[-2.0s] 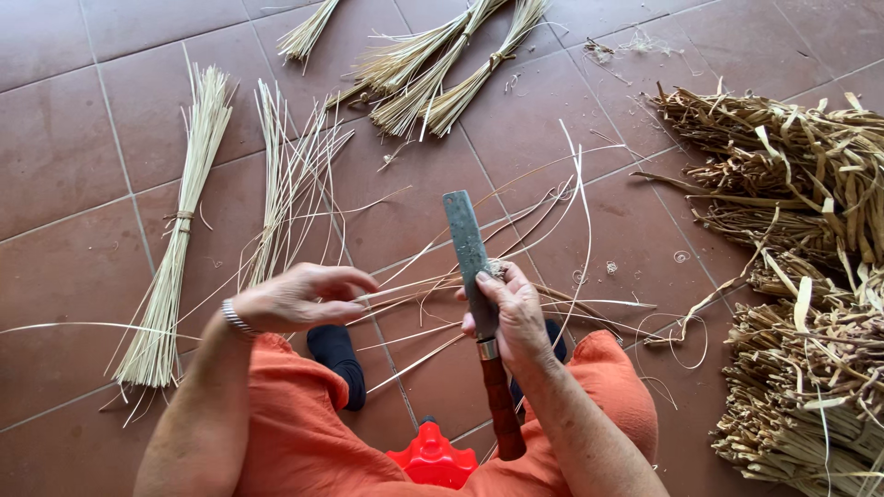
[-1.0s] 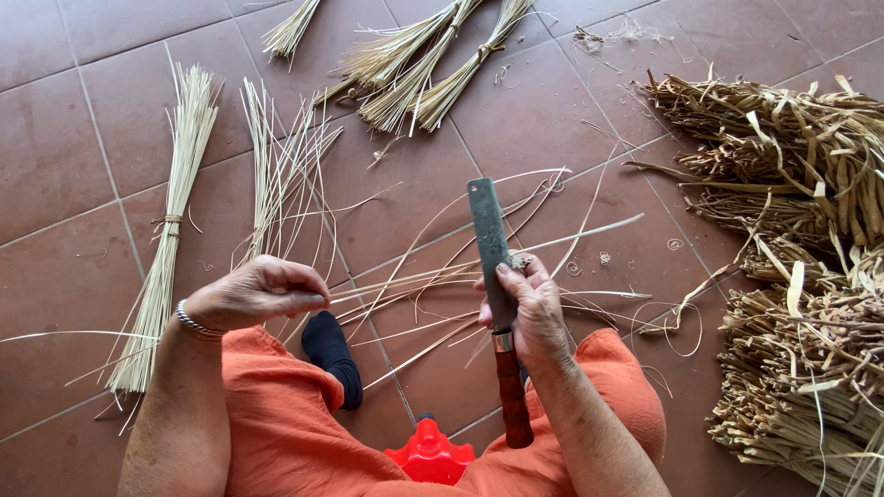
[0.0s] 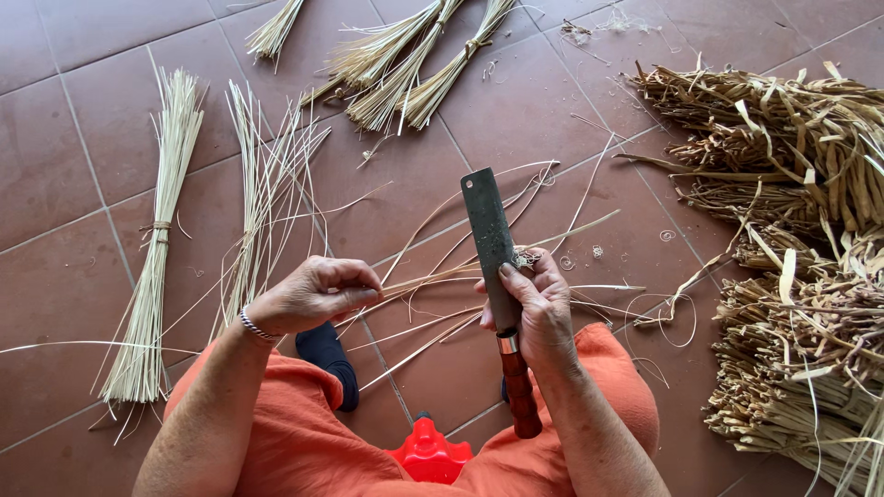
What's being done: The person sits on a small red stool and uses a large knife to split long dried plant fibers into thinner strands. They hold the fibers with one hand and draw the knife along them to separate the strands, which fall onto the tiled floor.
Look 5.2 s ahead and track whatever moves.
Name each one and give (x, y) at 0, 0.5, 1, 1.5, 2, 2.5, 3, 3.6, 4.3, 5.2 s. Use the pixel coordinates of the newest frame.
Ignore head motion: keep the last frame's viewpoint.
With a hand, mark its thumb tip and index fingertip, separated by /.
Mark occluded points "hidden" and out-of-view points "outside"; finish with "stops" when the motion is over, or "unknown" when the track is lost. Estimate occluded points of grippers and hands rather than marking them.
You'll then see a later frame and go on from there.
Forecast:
large knife with wooden handle: (501, 304) (544, 297) (618, 297) (541, 324) (542, 291) (473, 293) (523, 284) (467, 309) (504, 292) (500, 296)
long pale fiber strip: (477, 268) (485, 280) (424, 268) (401, 273) (470, 228) (356, 144) (369, 146) (497, 233) (540, 222) (558, 219)
left hand: (376, 298)/(382, 300) (341, 298)/(348, 299) (327, 292)/(337, 290) (390, 278)/(396, 278) (390, 212)/(385, 207) (375, 187)/(365, 169) (356, 192)/(360, 176) (436, 261)/(442, 249) (396, 272)/(400, 271) (390, 274)/(401, 265)
right hand: (507, 266)/(510, 261) (558, 260)/(559, 256) (647, 259)/(642, 253) (547, 276)/(535, 246) (557, 251)/(543, 230) (477, 257)/(461, 227) (530, 241)/(529, 195) (461, 270)/(452, 251) (502, 252)/(501, 240) (499, 250)/(499, 242)

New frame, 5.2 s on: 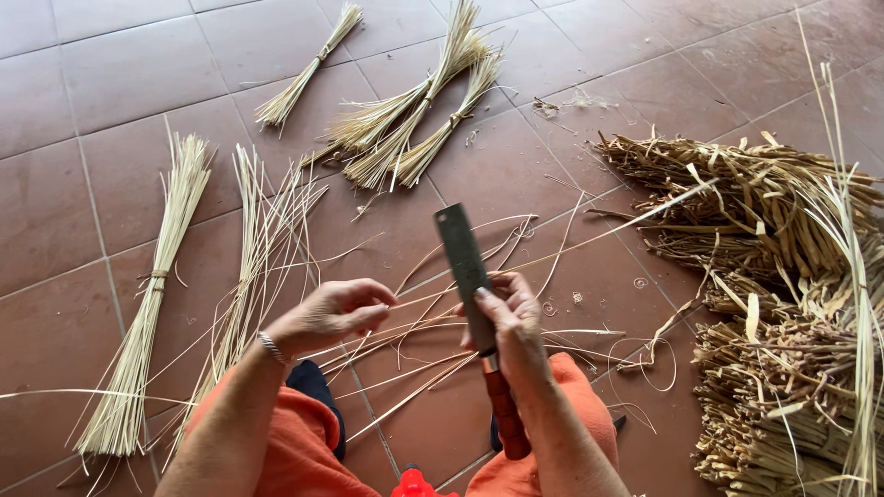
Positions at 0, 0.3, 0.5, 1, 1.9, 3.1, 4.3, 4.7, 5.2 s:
large knife with wooden handle: (483, 331) (485, 332) (505, 329) (540, 333) (608, 328) (600, 320) (545, 337) (451, 356) (493, 318)
long pale fiber strip: (532, 262) (515, 266) (511, 274) (491, 291) (285, 248) hidden hidden hidden hidden
long flat fiber strip: hidden hidden hidden hidden hidden (475, 354) (422, 305) (504, 222) (491, 248)
left hand: (383, 313)/(393, 306) (394, 310)/(394, 311) (380, 315)/(382, 316) (344, 322)/(350, 322) (248, 283)/(249, 279) (425, 378)/(425, 377) (373, 319)/(375, 312) (384, 309)/(391, 309) (394, 342)/(402, 341)
right hand: (481, 289)/(481, 283) (484, 287)/(483, 280) (507, 289)/(507, 281) (546, 290)/(548, 282) (622, 297)/(624, 285) (609, 300)/(613, 293) (549, 299)/(544, 285) (441, 315)/(431, 292) (488, 280)/(484, 256)

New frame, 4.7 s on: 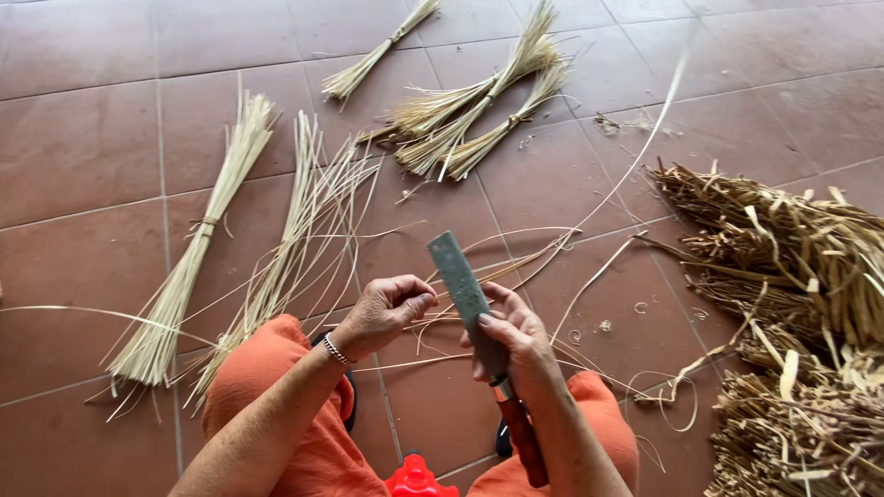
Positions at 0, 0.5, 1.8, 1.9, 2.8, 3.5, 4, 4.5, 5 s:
large knife with wooden handle: (492, 359) (540, 330) (548, 330) (541, 331) (609, 433) (596, 436) stops
long flat fiber strip: (566, 235) (549, 259) (522, 264) (497, 255) (468, 261) (463, 265) (464, 261) (466, 261) (469, 266)
left hand: (429, 300)/(435, 301) (435, 334)/(442, 334) (399, 308)/(422, 303) (423, 291)/(437, 279) (582, 342)/(587, 330) (576, 366)/(589, 359) (570, 366)/(586, 362) (568, 369)/(583, 365) (568, 372)/(579, 366)
right hand: (489, 316)/(480, 291) (543, 290)/(540, 265) (555, 286)/(552, 263) (546, 285)/(548, 265) (658, 402)/(604, 355) (647, 434)/(586, 361) (632, 437)/(541, 423) (631, 436)/(551, 390) (629, 433)/(576, 364)

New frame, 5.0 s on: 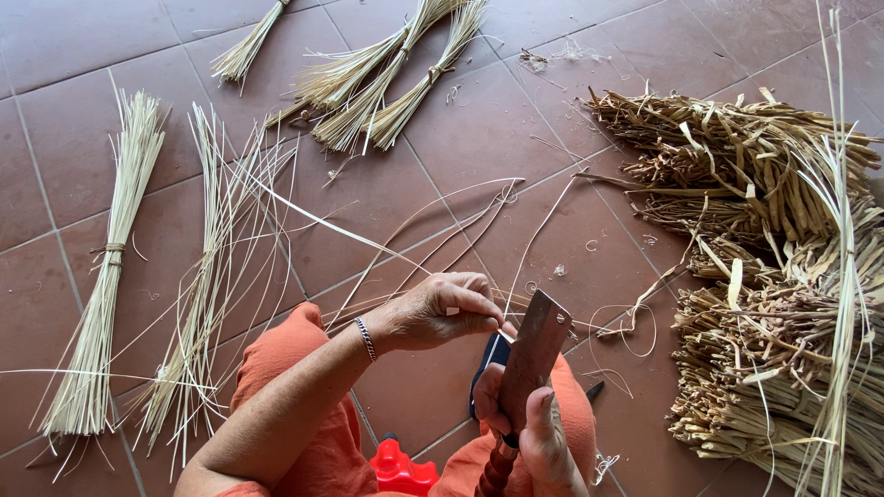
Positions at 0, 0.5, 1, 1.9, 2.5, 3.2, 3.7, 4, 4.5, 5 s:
large knife with wooden handle: (521, 398) (527, 401) (518, 403) (515, 405) (515, 406) (535, 398) (514, 400) (507, 396) (519, 344) (503, 341)
long flat fiber strip: (370, 243) (380, 249) (379, 247) (379, 246) (380, 249) (344, 262) (379, 308) (371, 316) (391, 287) (396, 289)
left hand: (494, 333)/(505, 325) (493, 337)/(502, 329) (492, 342)/(504, 336) (490, 345)/(503, 338) (492, 349)/(504, 340) (474, 328)/(479, 315) (487, 349)/(494, 341) (482, 353)/(492, 342) (454, 289)/(458, 286) (452, 291)/(455, 286)
right hand: (551, 389)/(507, 322) (563, 398)/(502, 325) (553, 404)/(493, 333) (546, 408)/(477, 394) (540, 409)/(484, 377) (573, 396)/(527, 325) (538, 395)/(490, 328) (526, 399)/(495, 348) (504, 317)/(501, 274) (481, 314)/(470, 280)

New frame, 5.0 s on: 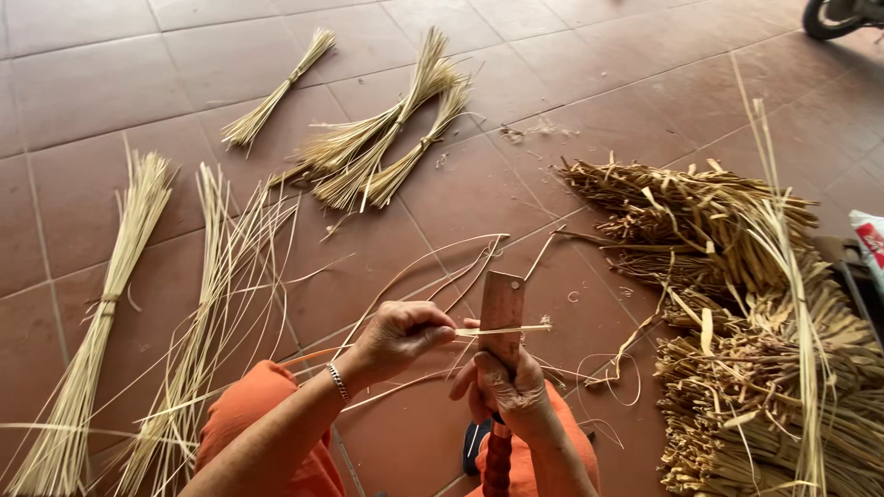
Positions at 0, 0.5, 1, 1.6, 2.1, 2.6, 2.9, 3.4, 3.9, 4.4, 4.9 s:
large knife with wooden handle: (500, 384) (508, 383) (499, 385) (482, 393) (479, 393) (500, 382) (493, 386) (499, 380) (484, 379) (481, 379) (474, 377)
long flat fiber strip: (401, 335) (437, 325) (467, 325) (495, 336) (514, 340) (511, 326) (516, 329) (515, 325) (513, 323) (511, 315) (505, 321)
left hand: (453, 337)/(455, 332) (425, 331)/(429, 325) (425, 336)/(432, 321) (435, 337)/(440, 326) (433, 343)/(437, 333) (418, 331)/(425, 322) (424, 335)/(430, 327) (427, 332)/(434, 322) (444, 326)/(445, 315) (449, 328)/(451, 306) (434, 331)/(435, 322)
right hand: (479, 359)/(467, 327) (492, 354)/(490, 311) (481, 360)/(480, 316) (464, 365)/(456, 331) (460, 368)/(453, 332) (480, 355)/(481, 310) (474, 360)/(471, 315) (484, 354)/(482, 310) (471, 345)/(463, 312) (471, 342)/(461, 327) (460, 342)/(451, 314)

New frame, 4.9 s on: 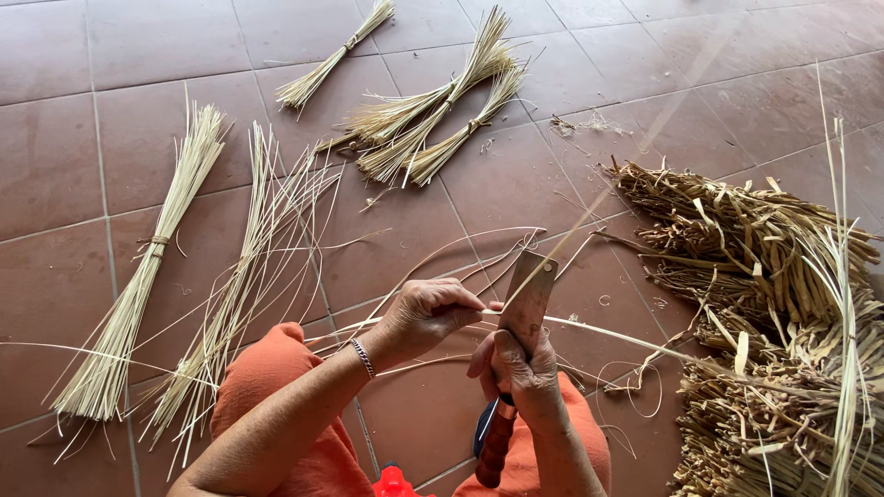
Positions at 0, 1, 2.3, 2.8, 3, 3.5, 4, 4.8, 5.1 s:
large knife with wooden handle: (512, 369) (495, 360) (477, 397) (443, 420) (438, 443) (438, 413) (423, 377) (477, 351) (517, 364)
long flat fiber strip: (552, 318) (531, 295) (522, 251) (479, 199) (417, 194) (303, 187) (275, 206) hidden hidden
left hand: (478, 318)/(481, 309) (473, 273)/(472, 268) (498, 257)/(493, 264) (502, 175)/(485, 179) unknown
right hand: (503, 332)/(496, 303) (484, 318)/(471, 300) (437, 340)/(432, 317) (397, 392)/(391, 368) (392, 419)/(389, 403) (402, 375)/(399, 372) (399, 350)/(390, 343) (473, 314)/(458, 315) (500, 337)/(514, 308)

